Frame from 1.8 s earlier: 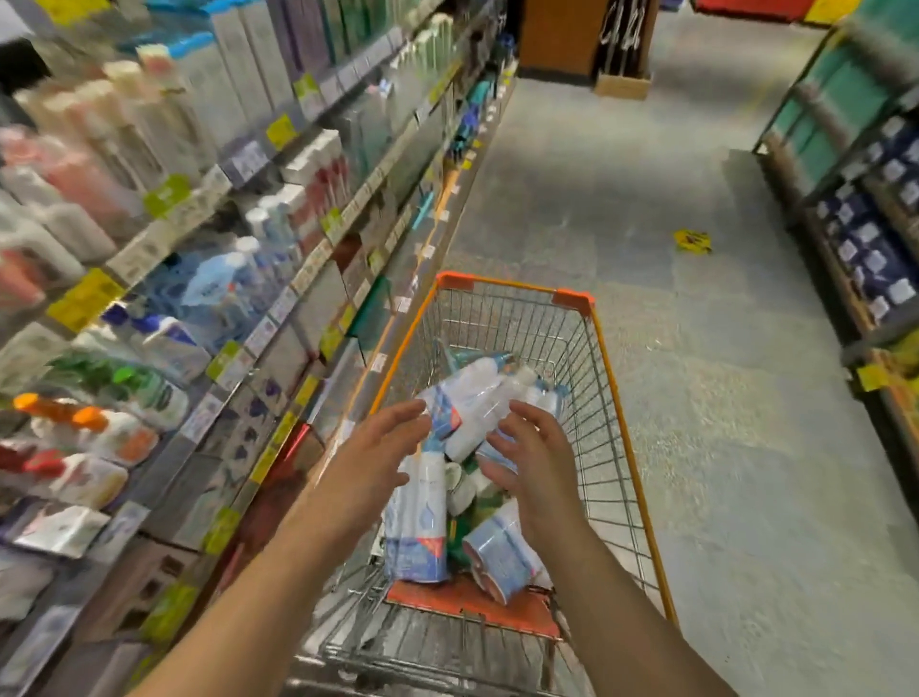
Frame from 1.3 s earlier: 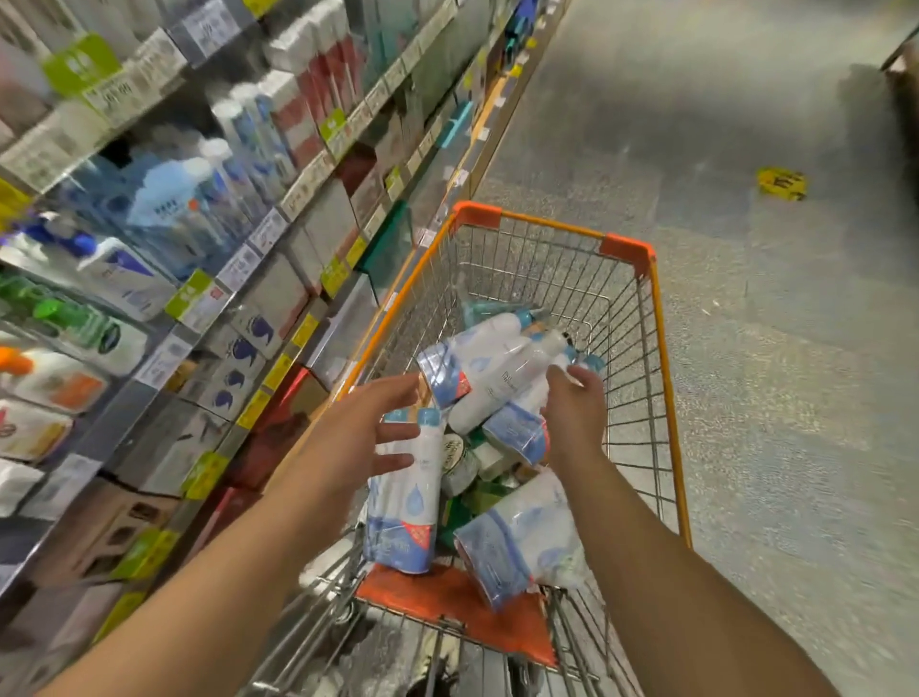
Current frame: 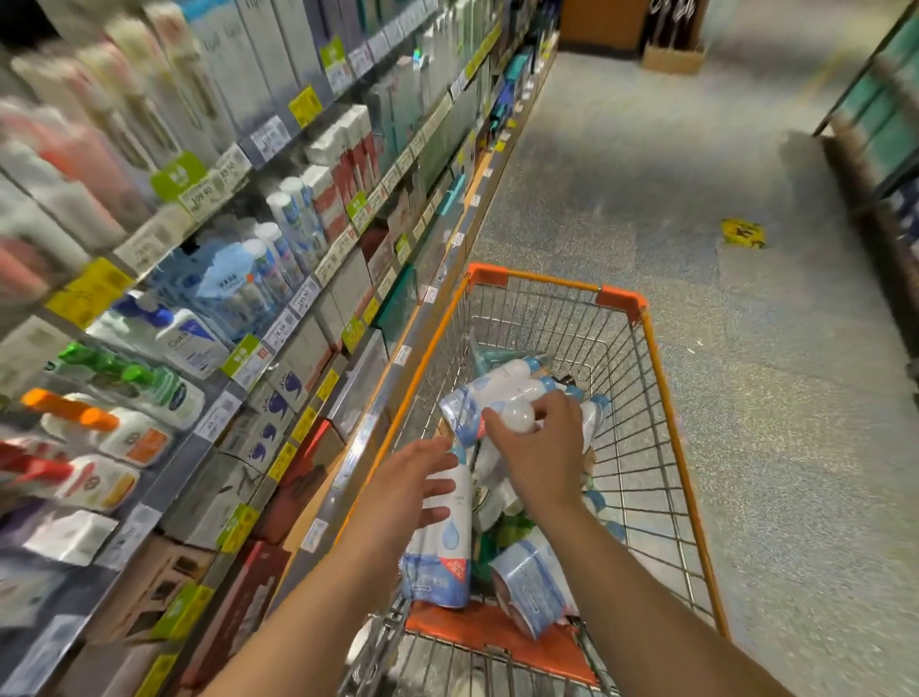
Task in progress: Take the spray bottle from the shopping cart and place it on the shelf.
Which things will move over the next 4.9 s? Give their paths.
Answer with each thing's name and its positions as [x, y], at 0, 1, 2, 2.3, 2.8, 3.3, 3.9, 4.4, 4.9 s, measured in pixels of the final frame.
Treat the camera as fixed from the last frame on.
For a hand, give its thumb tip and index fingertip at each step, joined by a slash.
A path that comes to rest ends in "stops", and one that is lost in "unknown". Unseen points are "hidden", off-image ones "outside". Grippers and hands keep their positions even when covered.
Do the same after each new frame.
white Avène spray bottle: [498, 448] outside hidden hidden hidden hidden hidden hidden hidden
left hand: [439, 439]/[453, 440] outside/[125, 464] unknown

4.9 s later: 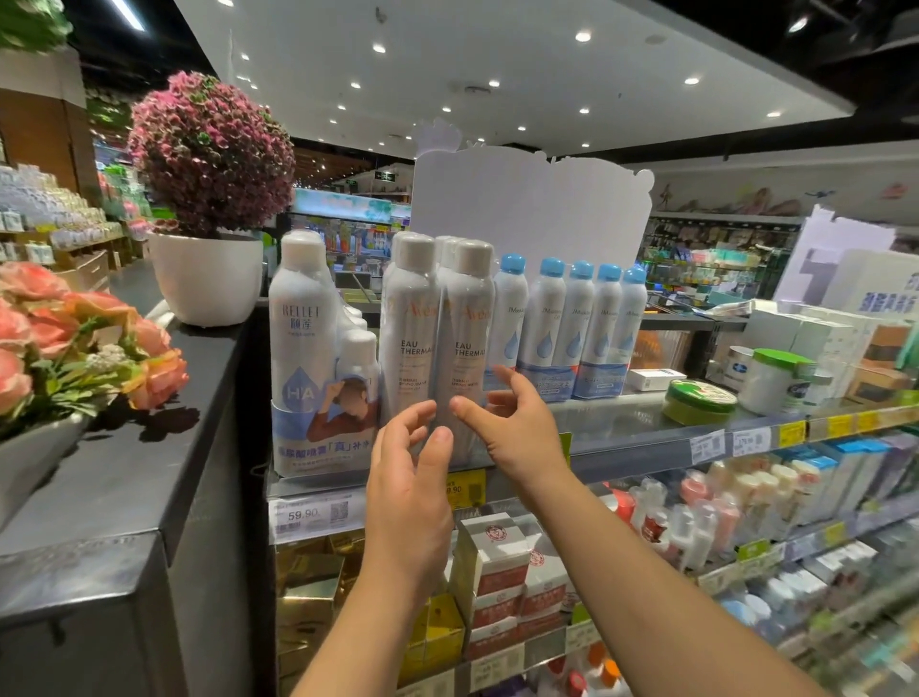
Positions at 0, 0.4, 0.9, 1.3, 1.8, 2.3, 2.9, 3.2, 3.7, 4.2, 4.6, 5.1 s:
left hand: [443, 432]/[440, 399] [603, 527]/[593, 482] outside unknown
right hand: [455, 396]/[490, 361] [616, 492]/[623, 462] outside unknown

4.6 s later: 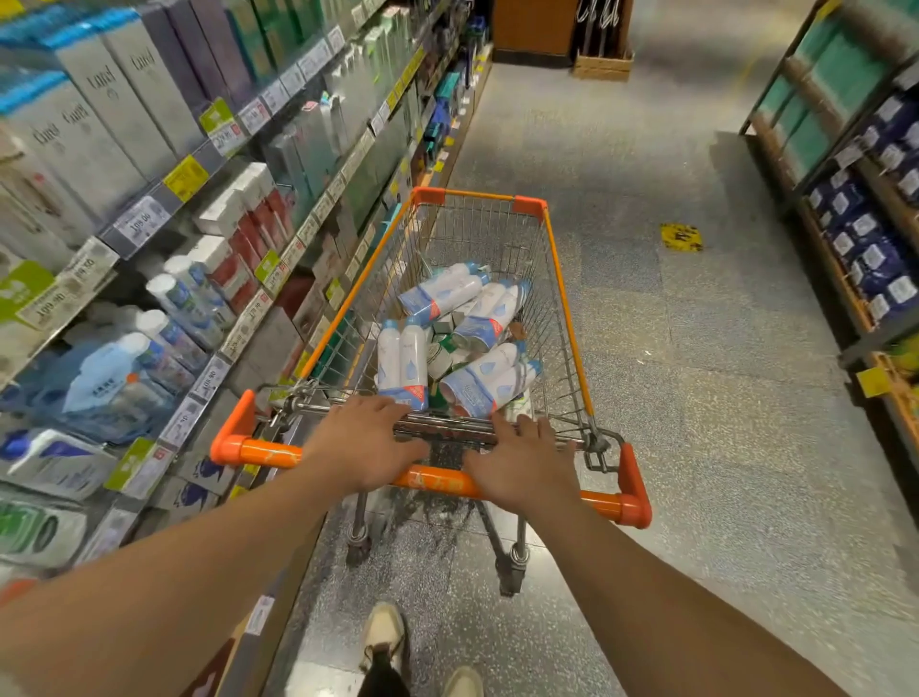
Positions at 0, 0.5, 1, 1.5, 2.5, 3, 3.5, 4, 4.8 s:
orange-trimmed shopping cart: [459, 345] [447, 344] [450, 313] stops
blue-capped spray bottle twin pack: [488, 379] [488, 379] [488, 379] [488, 385] [494, 392] [458, 326] [267, 257] outside hidden
left hand: [427, 441]/[407, 403] [427, 413]/[412, 418] [434, 337]/[423, 355] [462, 336]/[457, 348] [478, 340]/[464, 371] [428, 272]/[433, 327] [192, 233]/[216, 256] outside unknown
right hand: [464, 447]/[497, 405] [468, 419]/[491, 404] [480, 356]/[502, 343] [492, 356]/[506, 369] [490, 356]/[492, 374] [455, 297]/[466, 289] [253, 223]/[260, 233] outside unknown

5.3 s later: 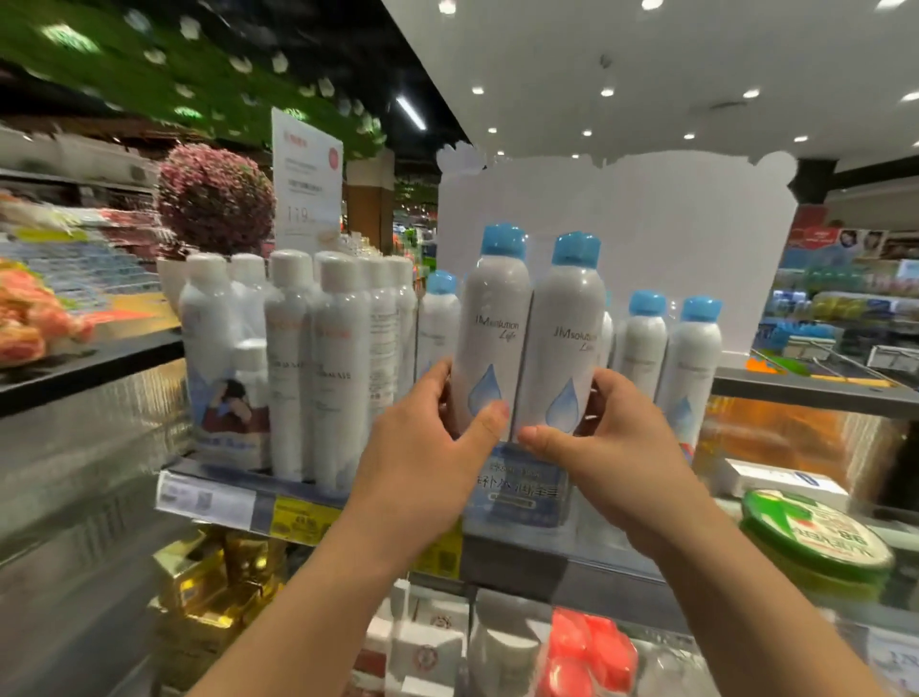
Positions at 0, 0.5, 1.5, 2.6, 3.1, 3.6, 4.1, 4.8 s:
blue-capped spray bottle twin pack: [524, 377] [459, 382] [456, 376] [456, 374] [456, 374] hidden hidden hidden
left hand: [502, 395]/[480, 367] [454, 393]/[417, 347] [461, 400]/[421, 346] [463, 434]/[484, 351] outside/[838, 602] unknown
right hand: [518, 437]/[545, 388] [452, 417]/[482, 376] [450, 420]/[469, 377] [558, 429]/[569, 420] outside unknown

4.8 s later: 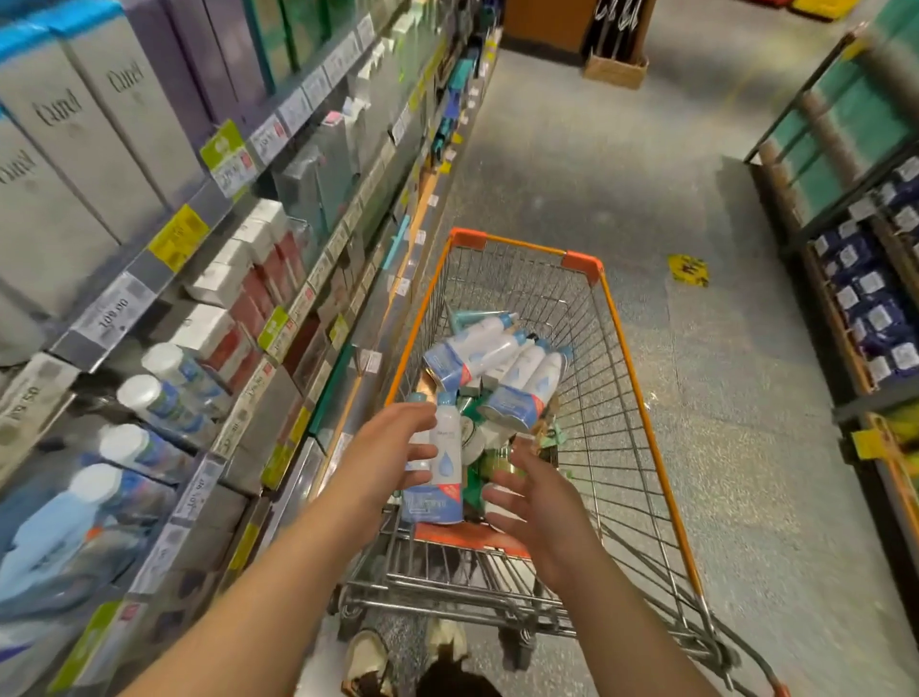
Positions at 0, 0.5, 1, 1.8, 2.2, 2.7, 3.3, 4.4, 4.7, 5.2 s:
blue-capped spray bottle twin pack: [435, 463] [435, 463] [429, 456] [452, 458] [483, 419] [464, 316] outside hidden hidden hidden
left hand: [432, 405]/[438, 407] [445, 423]/[450, 430] [440, 434]/[440, 440] [430, 428]/[436, 430] [448, 376]/[441, 371] [450, 311]/[427, 296] outside unknown
right hand: [512, 447]/[501, 454] [483, 449]/[481, 460] [433, 475]/[452, 460] [446, 474]/[461, 469] [481, 440]/[483, 428] [496, 368]/[478, 329] outside unknown

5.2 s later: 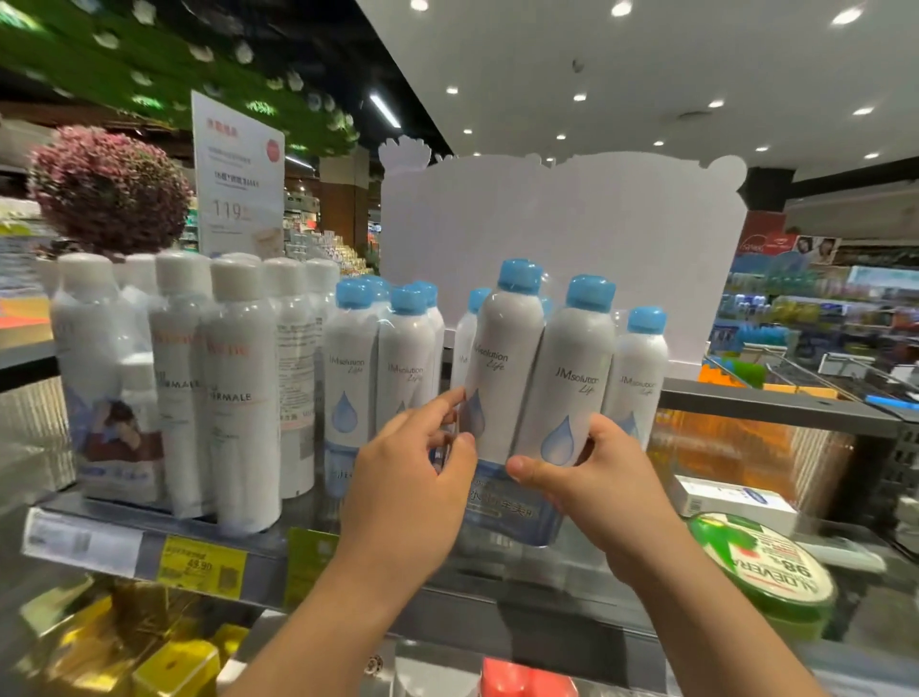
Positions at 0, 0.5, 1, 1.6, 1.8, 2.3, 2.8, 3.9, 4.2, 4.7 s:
blue-capped spray bottle twin pack: [531, 402] [495, 412] [488, 408] [484, 404] [480, 404] [476, 405] [459, 395] hidden hidden hidden
left hand: [466, 425]/[465, 376] [480, 451]/[441, 395] [491, 465]/[451, 389] [502, 461]/[453, 384] [500, 457]/[453, 384] [491, 451]/[447, 385] [465, 472]/[460, 396] unknown
right hand: [507, 467]/[537, 443] [482, 476]/[503, 440] [477, 484]/[515, 432] [492, 474]/[512, 439] [494, 477]/[511, 449] [482, 469]/[508, 432] [531, 451]/[588, 424] unknown

